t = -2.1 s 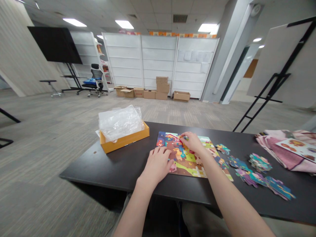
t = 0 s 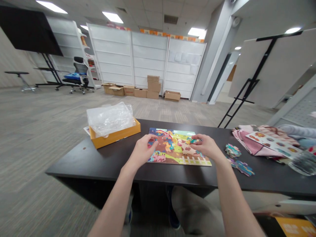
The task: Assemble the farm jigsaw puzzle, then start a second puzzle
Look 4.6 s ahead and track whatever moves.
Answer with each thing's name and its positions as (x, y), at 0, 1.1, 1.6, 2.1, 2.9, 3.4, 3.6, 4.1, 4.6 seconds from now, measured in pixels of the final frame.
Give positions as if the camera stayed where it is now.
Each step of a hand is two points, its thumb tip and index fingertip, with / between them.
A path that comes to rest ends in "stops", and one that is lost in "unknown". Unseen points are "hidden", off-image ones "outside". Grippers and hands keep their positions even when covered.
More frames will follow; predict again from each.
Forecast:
teal and orange puzzle piece: (191, 141) (190, 147) (186, 152) (189, 155) (189, 160) stops
left hand: (157, 142)/(158, 139) (170, 146)/(169, 146) (173, 147)/(174, 146) (183, 155)/(187, 152) (188, 165)/(188, 164) (184, 157)/(185, 154) (171, 151)/(171, 147) (167, 153)/(166, 149) (166, 153)/(166, 149)
right hand: (191, 146)/(192, 140) (197, 148)/(196, 148) (193, 155)/(185, 148) (188, 156)/(186, 152) (203, 154)/(204, 152) (198, 146)/(196, 142) (190, 144)/(185, 140) (180, 138)/(177, 136) (180, 141)/(175, 139)

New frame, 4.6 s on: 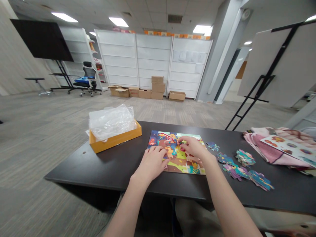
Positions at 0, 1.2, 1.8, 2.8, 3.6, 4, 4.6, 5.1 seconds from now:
dark blue puzzle piece: (223, 158) hidden (215, 152) (177, 148) (174, 151) (174, 150) (174, 149) (179, 156)
left hand: (168, 160)/(168, 155) (167, 159)/(168, 154) (167, 159)/(168, 154) (173, 148)/(168, 141) (171, 148)/(169, 145) (171, 153)/(168, 144) (169, 155)/(168, 146) (175, 161)/(173, 152)
right hand: (183, 146)/(178, 143) (191, 140)/(189, 136) (211, 148)/(212, 145) (181, 152)/(179, 143) (176, 147)/(177, 144) (177, 142)/(177, 144) (180, 145)/(180, 145) (180, 160)/(181, 155)

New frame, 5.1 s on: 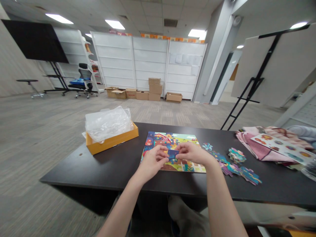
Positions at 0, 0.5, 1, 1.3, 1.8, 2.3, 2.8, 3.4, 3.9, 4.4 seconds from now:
dark blue puzzle piece: (173, 155) (171, 152) (167, 150) (167, 151) (166, 150) (166, 144) (158, 135) stops
left hand: (170, 160)/(168, 152) (169, 158)/(165, 153) (164, 155)/(160, 152) (163, 158)/(160, 153) (160, 157)/(160, 153) (152, 156)/(156, 156) stops
right hand: (175, 159)/(176, 155) (175, 153)/(176, 150) (173, 148)/(171, 146) (171, 149)/(171, 147) (171, 149)/(171, 147) (171, 141)/(171, 139) (162, 132)/(162, 131) (160, 135)/(159, 133) (160, 135)/(159, 136) (187, 125)/(185, 125)

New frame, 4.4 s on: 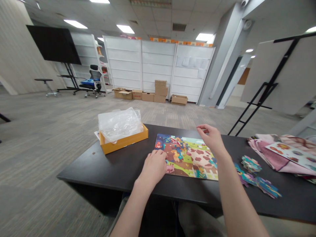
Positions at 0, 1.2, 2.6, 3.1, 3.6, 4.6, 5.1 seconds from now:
left hand: (163, 160)/(167, 159) (163, 159)/(167, 159) (164, 159)/(166, 159) (163, 159)/(167, 159) (163, 158)/(166, 159) (166, 153)/(166, 155) (166, 153)/(166, 155)
right hand: (199, 129)/(197, 129) (177, 139)/(176, 138) (172, 139)/(170, 139) (185, 138)/(183, 138) (189, 143)/(187, 142) (250, 165)/(248, 158) (248, 164)/(249, 161)

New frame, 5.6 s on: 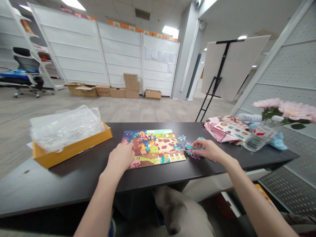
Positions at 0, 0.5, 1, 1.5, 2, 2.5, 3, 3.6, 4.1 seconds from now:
pink and teal puzzle piece: (191, 147) (168, 148) (140, 146) (142, 146) (138, 149) (144, 149) (142, 151) (150, 157) (154, 154)
left hand: (131, 150)/(133, 151) (132, 150)/(134, 149) (142, 144)/(138, 138) (142, 143)/(141, 139) (141, 144)/(137, 141) (144, 149)/(142, 143) (144, 156)/(142, 145) (149, 164)/(152, 152) (153, 163)/(156, 154)
right hand: (193, 150)/(193, 148) (171, 155)/(168, 144) (142, 149)/(144, 144) (144, 138)/(147, 148) (142, 148)/(143, 147) (146, 145)/(147, 143) (146, 147)/(147, 147) (159, 152)/(157, 150) (166, 164)/(160, 155)

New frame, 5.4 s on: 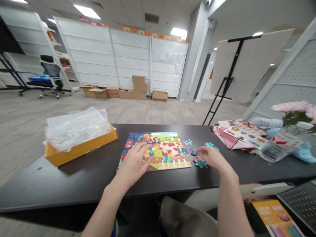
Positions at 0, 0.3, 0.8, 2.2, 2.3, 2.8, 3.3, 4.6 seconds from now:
light blue patterned puzzle piece: (188, 142) (187, 142) (188, 142) (135, 165) stops
left hand: (151, 156)/(153, 147) (140, 149)/(142, 143) (126, 147)/(128, 144) (128, 162)/(129, 163) (128, 163)/(129, 163) (129, 162)/(129, 165) (129, 164)/(129, 164) (133, 162)/(130, 161)
right hand: (201, 154)/(197, 152) (188, 144)/(189, 139) (190, 145)/(191, 137) (142, 163)/(143, 160) (142, 164)/(143, 160) (140, 163)/(142, 161) (140, 167)/(141, 164) (140, 172)/(139, 165)

